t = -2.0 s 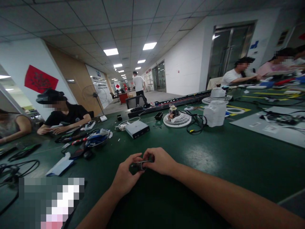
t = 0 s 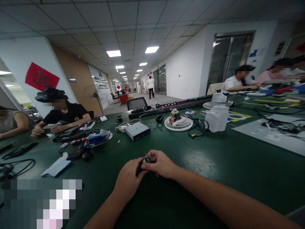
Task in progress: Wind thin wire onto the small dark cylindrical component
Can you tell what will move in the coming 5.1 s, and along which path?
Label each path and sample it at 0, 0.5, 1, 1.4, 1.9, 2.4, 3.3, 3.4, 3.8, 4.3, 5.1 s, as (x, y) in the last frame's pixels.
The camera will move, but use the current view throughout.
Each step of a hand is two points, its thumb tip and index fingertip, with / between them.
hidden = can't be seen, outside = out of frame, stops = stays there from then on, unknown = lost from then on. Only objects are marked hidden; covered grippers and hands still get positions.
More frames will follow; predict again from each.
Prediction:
small dark cylindrical component: (142, 165) (133, 164) (136, 167) (135, 167) (136, 168) (137, 168) (133, 163) (135, 163) (139, 167) (139, 168) (135, 166)
small black-handled screwdriver: (150, 159) (149, 158) (151, 164) (150, 164) (151, 161) (153, 165) (151, 156) (152, 154) (149, 159) (149, 163) (148, 159)
left hand: (144, 171)/(145, 161) (136, 167)/(138, 160) (138, 170)/(140, 163) (137, 171)/(140, 164) (138, 171)/(141, 164) (138, 171)/(141, 165) (136, 164)/(135, 159) (138, 165)/(138, 160) (141, 172)/(143, 163) (142, 173)/(143, 165) (138, 168)/(138, 160)
right hand: (141, 167)/(145, 161) (152, 160)/(148, 160) (152, 165)/(150, 166) (152, 165)/(150, 166) (153, 162)/(151, 164) (153, 166)/(151, 167) (147, 163)/(147, 161) (147, 160)/(146, 158) (146, 166)/(145, 163) (144, 167)/(145, 165) (148, 158)/(145, 158)

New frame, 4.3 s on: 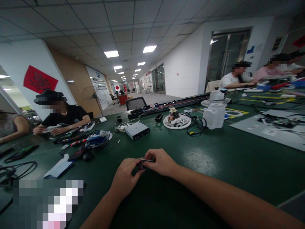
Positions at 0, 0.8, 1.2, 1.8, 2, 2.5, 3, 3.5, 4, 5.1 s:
left hand: (142, 170)/(143, 162) (138, 166)/(139, 158) (138, 166)/(139, 158) (138, 167)/(139, 159) stops
right hand: (144, 164)/(145, 162) (148, 156)/(145, 156) (148, 158)/(146, 159) (149, 161)/(148, 161) (150, 161)/(149, 162) (150, 160)/(149, 160) (149, 163)/(149, 163) stops

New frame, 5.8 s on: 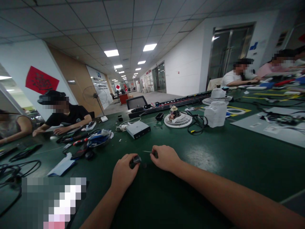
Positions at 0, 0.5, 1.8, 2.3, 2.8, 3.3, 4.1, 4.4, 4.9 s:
small dark cylindrical component: (135, 161) (132, 160) (142, 166) (134, 160) (137, 164) (137, 163) (134, 162) (135, 162) (137, 164)
small black-handled screwdriver: (152, 153) (146, 161) (150, 156) (150, 153) (150, 160) (152, 158) (150, 162) (151, 155) (151, 152)
left hand: (137, 163)/(138, 157) (134, 161)/(134, 156) (145, 171)/(146, 158) (137, 162)/(136, 156) (140, 166)/(140, 158) (140, 165)/(140, 158) (136, 164)/(136, 157) (138, 164)/(138, 157) (139, 166)/(140, 158)
right hand: (151, 155)/(153, 155) (146, 166)/(146, 163) (147, 165)/(148, 161) (152, 155)/(147, 155) (151, 162)/(145, 160) (150, 158)/(150, 159) (151, 169)/(152, 165) (151, 157)/(148, 156) (149, 157)/(147, 153)

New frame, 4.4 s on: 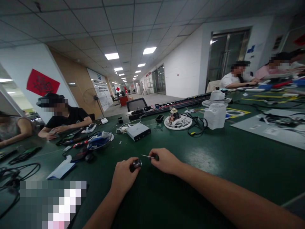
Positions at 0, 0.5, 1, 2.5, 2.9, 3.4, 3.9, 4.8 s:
small dark cylindrical component: (136, 165) (138, 166) (142, 168) (141, 168) (142, 169) (142, 169) (135, 164) (136, 165)
left hand: (138, 167)/(138, 159) (140, 169)/(141, 161) (145, 173)/(147, 164) (145, 172)/(147, 163) (146, 172)/(147, 164) (145, 172)/(147, 165) (139, 166)/(138, 159) (139, 168)/(140, 160)
right hand: (152, 160)/(149, 159) (149, 159)/(148, 156) (148, 160)/(146, 160) (148, 165)/(149, 164) (148, 165)/(148, 165) (146, 169)/(152, 166) (152, 155)/(149, 155) (150, 163)/(148, 163)

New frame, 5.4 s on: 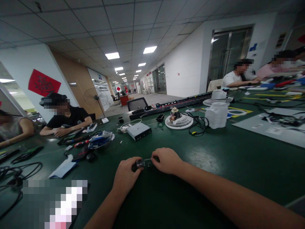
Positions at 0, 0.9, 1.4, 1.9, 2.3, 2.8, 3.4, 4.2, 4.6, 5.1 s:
small dark cylindrical component: (138, 165) (137, 165) (141, 166) (141, 167) (144, 171) (138, 164) (138, 165) (139, 166) stops
left hand: (140, 167)/(142, 161) (140, 166)/(141, 160) (145, 169)/(146, 161) (146, 172)/(146, 162) (147, 175)/(149, 166) (142, 167)/(142, 159) (142, 167)/(142, 160) (143, 169)/(143, 162) stops
right hand: (153, 159)/(154, 162) (154, 160)/(150, 157) (148, 164)/(146, 162) (148, 167)/(148, 164) (148, 173)/(148, 167) (152, 154)/(150, 154) (154, 161)/(151, 161) (155, 161)/(152, 161) (155, 160)/(153, 161) (155, 162)/(154, 163)

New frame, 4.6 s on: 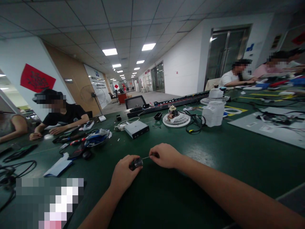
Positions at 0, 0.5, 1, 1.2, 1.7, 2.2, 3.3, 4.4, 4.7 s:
small black-handled screwdriver: (151, 156) (152, 158) (152, 159) (152, 159) (149, 155) (150, 158) (150, 158) (154, 146) (150, 150)

